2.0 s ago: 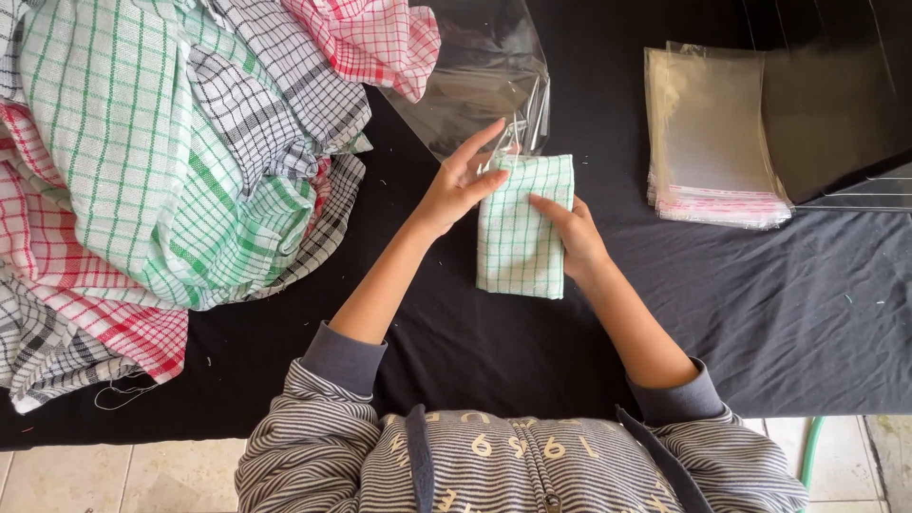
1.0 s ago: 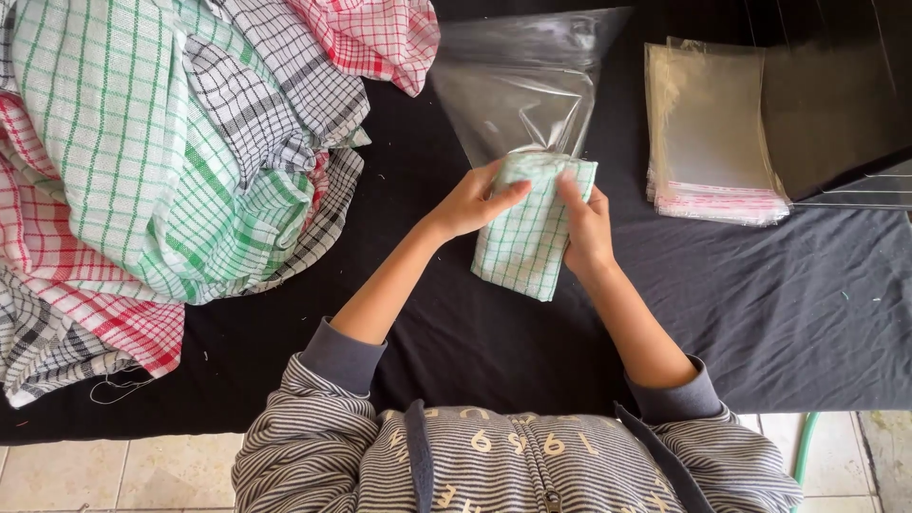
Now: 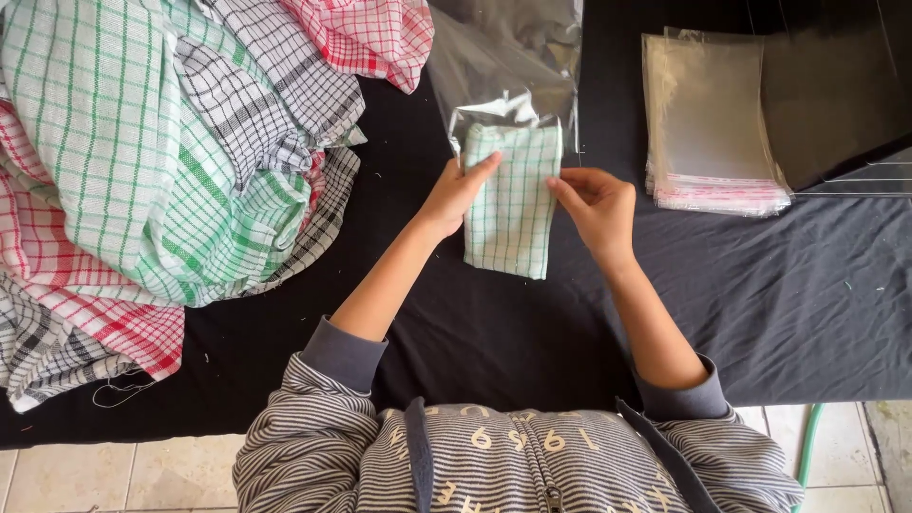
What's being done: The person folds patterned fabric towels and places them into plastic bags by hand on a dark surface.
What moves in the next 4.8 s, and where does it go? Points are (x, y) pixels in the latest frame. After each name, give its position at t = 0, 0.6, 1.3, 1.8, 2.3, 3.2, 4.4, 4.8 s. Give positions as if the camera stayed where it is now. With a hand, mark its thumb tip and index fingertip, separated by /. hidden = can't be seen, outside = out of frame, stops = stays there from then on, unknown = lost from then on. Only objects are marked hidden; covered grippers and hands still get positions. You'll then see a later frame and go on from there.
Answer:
green checked towel: (512, 200) (529, 155) (497, 166) (482, 172) (486, 190) (536, 108) (513, 15) (513, 15)
clear plastic bag: (506, 71) (489, 73) (486, 160) (478, 179) (497, 194) (542, 108) (521, 19) (521, 19)
red checked towel: (368, 34) (368, 34) (368, 34) (368, 34) (368, 34) (368, 34) (462, 161) (479, 183)
left hand: (510, 151)/(511, 146) (519, 156)/(513, 137) (542, 204)/(554, 215) (511, 177)/(511, 158) (458, 159)/(442, 142) (421, 125)/(404, 127) (522, 272)/(525, 257) (427, 170)/(424, 150)
right hand: (546, 182)/(559, 176) (569, 160)/(563, 156) (542, 184)/(573, 176) (534, 176)/(535, 162) (504, 243)/(505, 186) (558, 117)/(577, 108) (542, 174)/(546, 151) (580, 179)/(584, 177)

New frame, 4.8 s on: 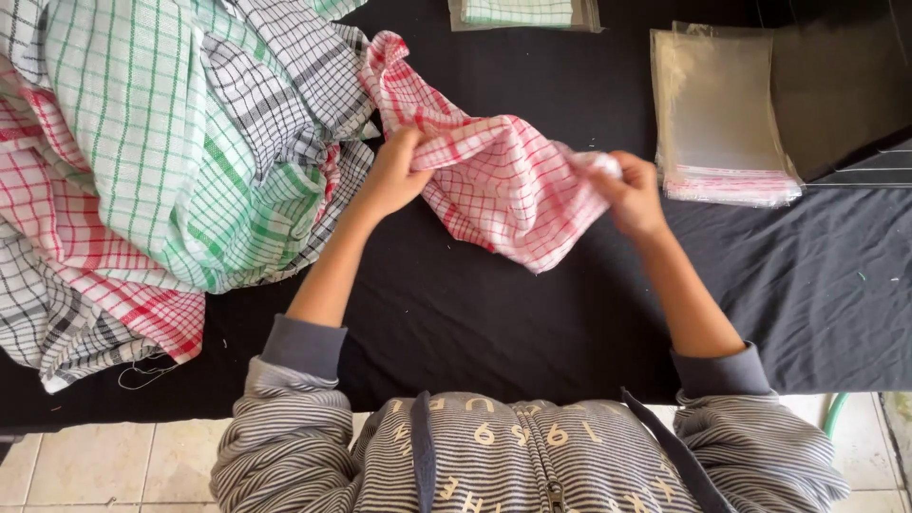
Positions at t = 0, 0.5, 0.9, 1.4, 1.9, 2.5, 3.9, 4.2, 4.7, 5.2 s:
red checked towel: (487, 174) (496, 226) (494, 97) (490, 104) (496, 149) (491, 215) (501, 182) (502, 180) (500, 169) (502, 200)
left hand: (436, 165)/(433, 146) (360, 242)/(355, 238) (371, 57)/outside (439, 196)/(421, 171) (382, 244)/(393, 245) (385, 147)/(363, 123) (374, 117)/(351, 44) (423, 208)/(425, 195) (345, 257)/(350, 266) (341, 304)/(341, 313)
right hand: (587, 174)/(591, 171) (670, 258)/(678, 259) (646, 60)/(675, 43) (535, 207)/(545, 210) (646, 267)/(621, 256) (626, 181)/(622, 196) (685, 89)/(702, 52) (582, 214)/(570, 184) (659, 289)/(630, 289) (670, 343)/(662, 336)

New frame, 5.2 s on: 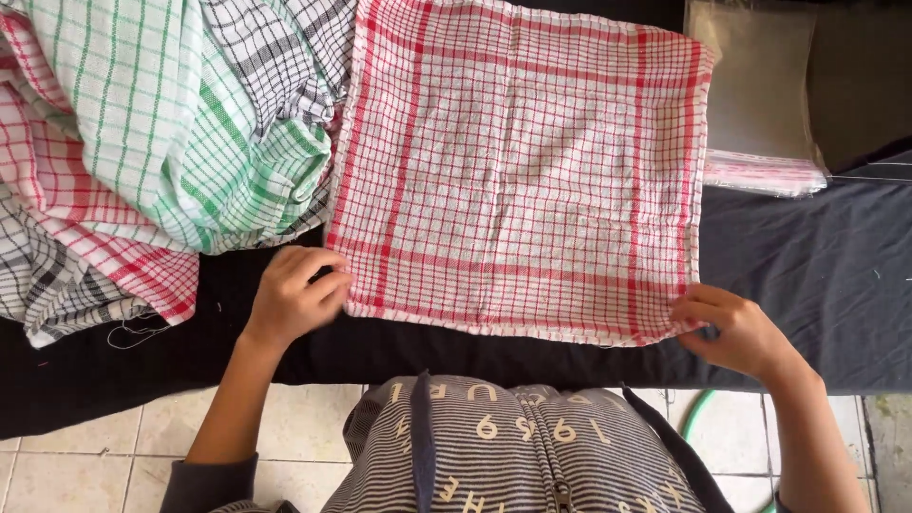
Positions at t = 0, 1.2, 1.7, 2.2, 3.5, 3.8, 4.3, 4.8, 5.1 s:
red checked towel: (520, 171) (519, 129) (525, 126) (526, 120) (526, 127) (522, 124) (519, 166) stops
left hand: (346, 271)/(346, 281) (342, 137)/(339, 125) (346, 118)/(334, 101) (521, 210)/(517, 179) (391, 13)/(395, 21) (382, 15)/(397, 7) (337, 181)/(354, 168) (341, 220)/(346, 181) (493, 140)/(508, 118)
right hand: (682, 329)/(674, 321) (708, 182)/(708, 177) (680, 148)/(704, 126) (507, 191)/(509, 147) (649, 42)/(649, 5) (658, 66)/(662, 55) (684, 199)/(673, 198) (665, 243)/(671, 217) (539, 147)/(528, 123)

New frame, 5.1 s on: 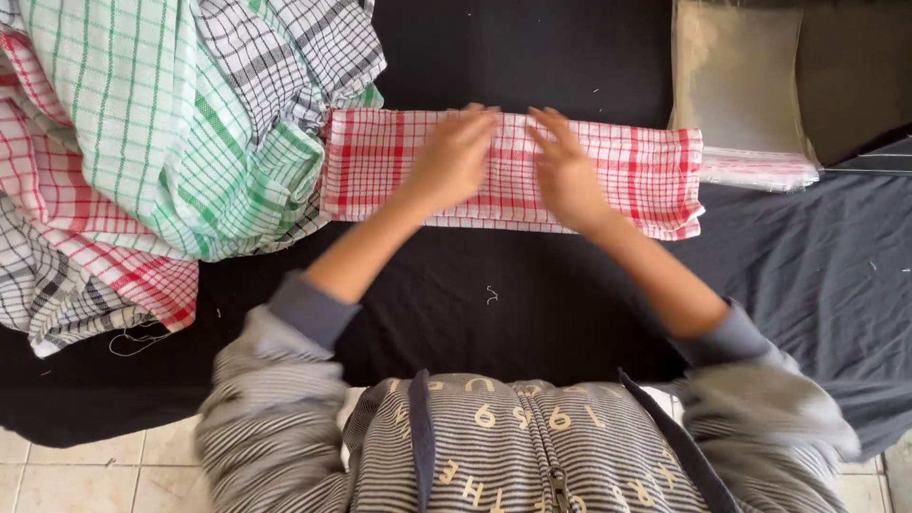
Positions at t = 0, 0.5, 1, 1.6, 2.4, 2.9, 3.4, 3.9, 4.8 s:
red checked towel: (513, 171) (514, 176) (516, 172) (561, 165) (579, 178) (578, 180) (577, 180) (617, 178) (620, 179)
left hand: (487, 149)/(501, 128) (386, 154)/(377, 121) (376, 174)/(336, 165) (483, 143)/(470, 118) (515, 223)/(511, 150) (508, 238)/(507, 157) (483, 186)/(470, 150) (576, 172)/(571, 126) (591, 197)/(593, 159)
right hand: (531, 155)/(521, 133) (619, 171)/(646, 137) (530, 154)/(534, 128) (542, 100)/(490, 115) (564, 164)/(570, 117) (488, 168)/(506, 129) (515, 148)/(522, 128) (598, 144)/(565, 125) (600, 160)/(625, 122)

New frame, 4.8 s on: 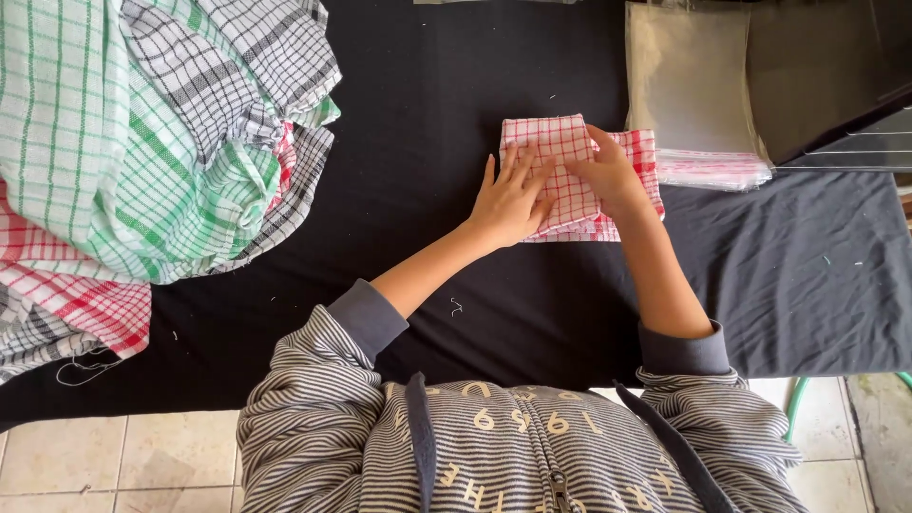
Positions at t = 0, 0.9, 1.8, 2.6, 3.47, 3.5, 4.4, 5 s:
red checked towel: (580, 180) (588, 183) (544, 182) (534, 196) (474, 174) (470, 177) stops
clear plastic bag: hidden hidden hidden hidden hidden hidden (694, 91) (483, 94)
left hand: (553, 198)/(553, 161) (546, 207)/(545, 138) (525, 188)/(509, 137) (554, 248)/(523, 165) (459, 159)/(447, 120) (451, 160)/(439, 120) (490, 213)/(495, 170) (488, 155)/(494, 155)
right hand: (560, 162)/(584, 123) (549, 156)/(562, 130) (544, 156)/(508, 150) (527, 182)/(520, 145) (510, 207)/(528, 160) (505, 210)/(523, 163) (661, 128)/(664, 129) (482, 189)/(483, 191)

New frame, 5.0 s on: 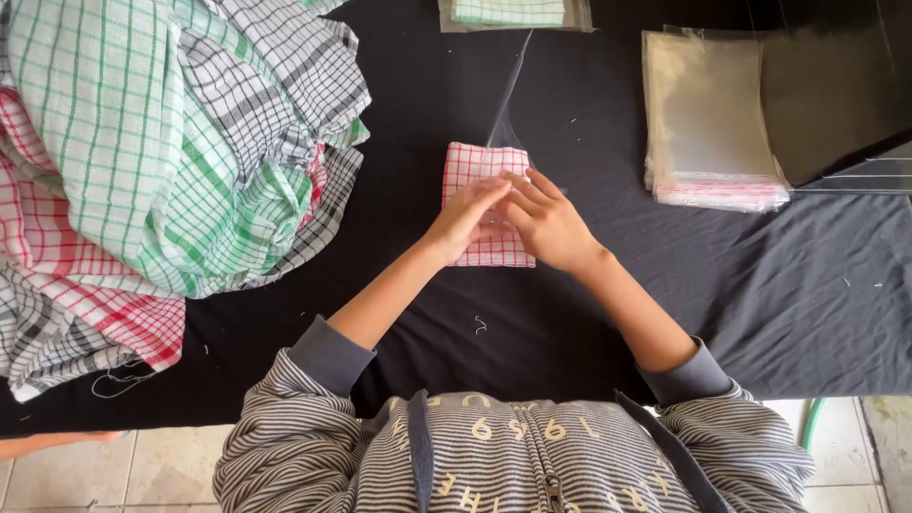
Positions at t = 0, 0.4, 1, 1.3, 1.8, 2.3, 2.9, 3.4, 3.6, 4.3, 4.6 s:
red checked towel: (489, 204) (489, 204) (485, 204) (485, 204) (556, 191) (533, 193) (509, 209) (518, 201) (502, 172) (503, 167) (493, 179)
clear plastic bag: (506, 121) (449, 121) (428, 102) (428, 95) (435, 98) (440, 96) (468, 78) (476, 86) (449, 84) (435, 100) (440, 118)
left hand: (510, 179)/(514, 179) (440, 142)/(448, 136) (414, 132)/(418, 118) (412, 129)/(410, 111) (423, 128)/(425, 114) (450, 138)/(455, 121) (471, 160)/(481, 123) (492, 172)/(497, 153) (463, 149)/(467, 132) (478, 167)/(480, 155) (474, 179)/(476, 167)
right hand: (503, 212)/(504, 214) (533, 188)/(551, 164) (482, 194)/(502, 180) (487, 199)/(490, 185) (560, 189)/(563, 164) (536, 171)/(541, 172) (536, 163)/(511, 179) (538, 166)/(529, 176) (569, 184)/(555, 156) (544, 167)/(529, 166) (532, 187)/(536, 167)

